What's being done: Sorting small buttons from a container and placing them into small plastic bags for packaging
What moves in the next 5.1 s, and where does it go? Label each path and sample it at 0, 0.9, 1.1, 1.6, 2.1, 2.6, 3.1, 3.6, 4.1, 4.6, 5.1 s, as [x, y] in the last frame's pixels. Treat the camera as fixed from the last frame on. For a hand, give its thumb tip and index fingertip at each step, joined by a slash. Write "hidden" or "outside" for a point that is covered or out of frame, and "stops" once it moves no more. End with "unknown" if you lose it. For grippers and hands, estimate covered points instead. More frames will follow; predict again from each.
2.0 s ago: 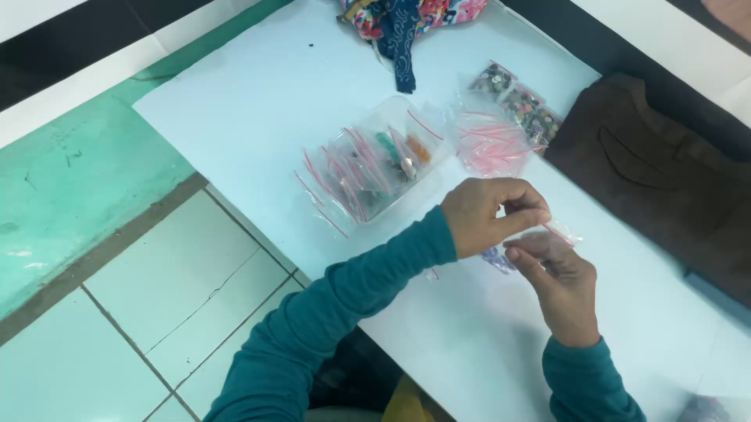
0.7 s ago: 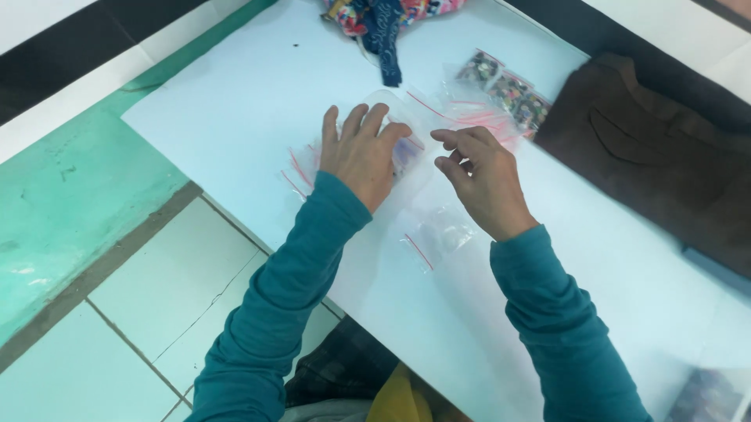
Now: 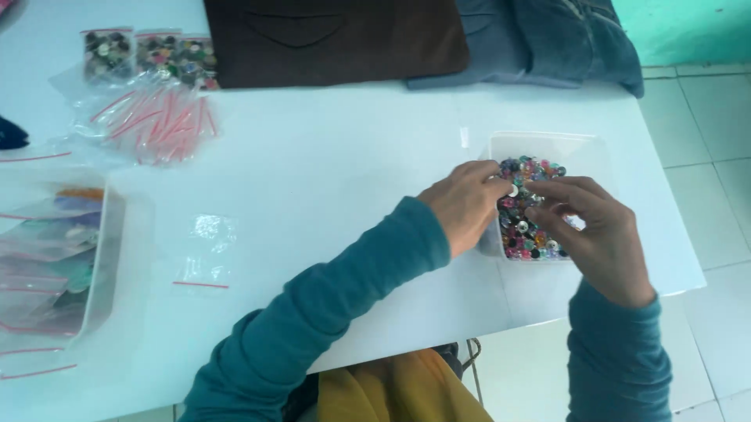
left hand: [494, 207]/[510, 190] [530, 196]/[534, 163] [541, 198]/[550, 177] [514, 226]/[505, 178] [518, 217]/[524, 181] [518, 209]/[544, 183] [511, 183]/[545, 174] [510, 184]/[540, 182] [527, 220]/[525, 208] [515, 222]/[516, 208] [522, 212]/[518, 209]
right hand: [528, 213]/[530, 185] [560, 191]/[557, 164] [568, 194]/[564, 172] [544, 235]/[553, 181] [533, 225]/[534, 172] [547, 216]/[544, 167] [576, 192]/[563, 172] [562, 203]/[545, 191] [553, 211]/[529, 200] [536, 213]/[528, 197] [539, 207]/[531, 188]

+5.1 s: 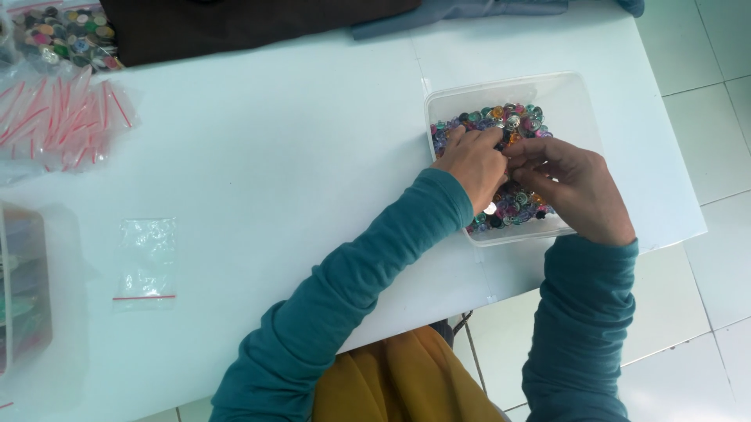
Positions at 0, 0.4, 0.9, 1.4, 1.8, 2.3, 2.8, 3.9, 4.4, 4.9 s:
dark round metal button: hidden hidden [316, 175] [315, 166] [316, 162] stops
dark round metal button: hidden hidden hidden hidden hidden hidden hidden [305, 197] [301, 196] [289, 200]
left hand: [503, 177]/[498, 173] [471, 158]/[469, 145] [300, 168]/[294, 166] [294, 167]/[291, 163] [356, 155]/[357, 148] [487, 195]/[493, 181] [488, 179]/[482, 177] [304, 200]/[294, 202] [297, 195]/[287, 191] [470, 197]/[463, 184]
right hand: [517, 174]/[507, 152] [497, 150]/[495, 128] [321, 178]/[293, 153] [323, 172]/[298, 141] [362, 201]/[345, 191] [528, 186]/[518, 175] [518, 184]/[516, 171] [335, 190]/[334, 185] [333, 188]/[327, 178] [516, 195]/[507, 187]

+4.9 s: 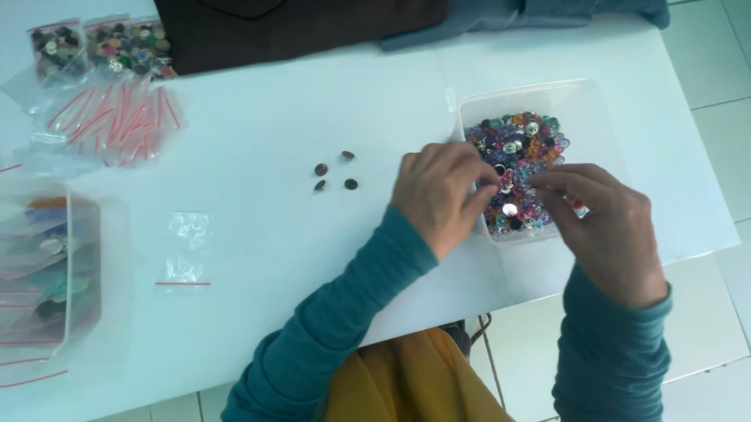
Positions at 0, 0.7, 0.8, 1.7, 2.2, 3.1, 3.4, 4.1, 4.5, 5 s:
dark round metal button: hidden hidden hidden hidden hidden [353, 219] [341, 224] [336, 222] [330, 225] [330, 225]
dark round metal button: hidden hidden hidden hidden hidden [436, 206] [359, 214] [348, 214] stops
left hand: [494, 192]/[488, 179] [503, 188]/[516, 178] [501, 184]/[513, 179] [553, 163]/[526, 182] [539, 166]/[543, 158] [347, 223]/[347, 216] [331, 231]/[326, 228] [328, 225]/[321, 213] [437, 195]/[437, 185] [530, 202]/[534, 182]
right hand: [540, 191]/[531, 182] [543, 201]/[533, 191] [550, 193]/[535, 189] [552, 170]/[558, 170] [547, 211]/[540, 191] [439, 212]/[433, 197] [364, 213]/[352, 207] [360, 211]/[351, 204] [447, 205]/[443, 195] [557, 171]/[548, 159]

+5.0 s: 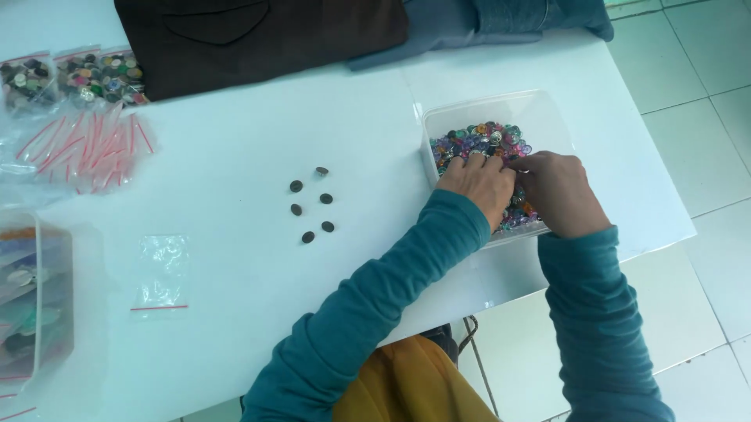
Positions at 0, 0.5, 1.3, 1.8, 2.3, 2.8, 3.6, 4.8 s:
dark round metal button: hidden hidden [557, 130] [338, 251] [329, 253] stops
left hand: [500, 203]/[502, 184] [512, 178]/[505, 181] [515, 165]/[513, 159] [297, 268]/[292, 268] [309, 264]/[304, 262] [320, 256]/[311, 245] [488, 221]/[489, 204] [496, 187]/[485, 181]
right hand: [522, 172]/[514, 162] [521, 156]/[520, 150] [560, 133]/[567, 129] [346, 250]/[344, 245] [334, 252]/[334, 247] [360, 247]/[351, 243] [510, 202]/[501, 189] [522, 189]/[499, 171]

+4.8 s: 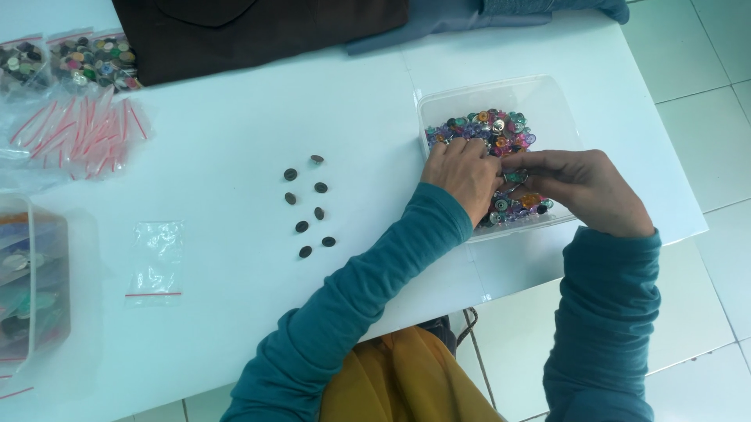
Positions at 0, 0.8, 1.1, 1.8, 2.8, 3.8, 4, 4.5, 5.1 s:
dark round metal button: hidden hidden hidden hidden [533, 177] [573, 152] [563, 162] [321, 282] hidden
left hand: [500, 179]/[489, 172] [466, 161]/[487, 151] [459, 176]/[482, 160] [479, 189]/[490, 180] [501, 185]/[503, 179] [523, 171]/[531, 169] [461, 194]/[452, 198] [294, 298]/[290, 300] [294, 297]/[289, 286]
right hand: [526, 181]/[503, 162] [522, 171]/[504, 154] [515, 197]/[506, 185] [518, 198]/[502, 187] [540, 186]/[540, 162] [581, 157]/[579, 142] [573, 170]/[572, 152] [336, 290]/[322, 290] [329, 291]/[315, 292]

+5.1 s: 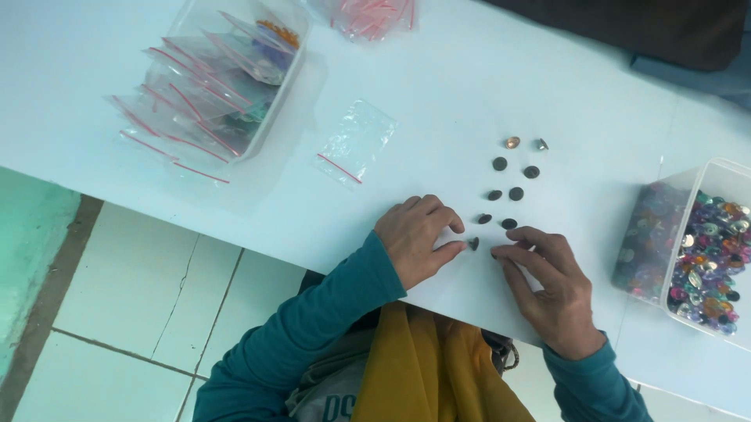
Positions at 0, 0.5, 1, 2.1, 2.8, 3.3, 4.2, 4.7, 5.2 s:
clear zip bag with red seal: [357, 141] [357, 141] [380, 164] [528, 129] [530, 131] [513, 135] [502, 121] [507, 136] [510, 146]
dark round metal button: [541, 144] [541, 144] [541, 144] [541, 144] [541, 144] [541, 144] [525, 146] [548, 140] hidden
left hand: [458, 243]/[456, 231] [299, 181]/[305, 170] [346, 170]/[338, 122] [521, 139]/[512, 134] [533, 176]/[548, 102] [523, 161]/[539, 105] [506, 145]/[518, 91] [509, 161]/[524, 108] [514, 172]/[529, 120]
right hand: [506, 260]/[498, 254] [365, 192]/[368, 174] [392, 162]/[394, 161] [530, 155]/[555, 131] [527, 163]/[530, 158] [572, 149]/[567, 133] [512, 148]/[519, 137] [553, 141]/[557, 126] [540, 147]/[548, 127]

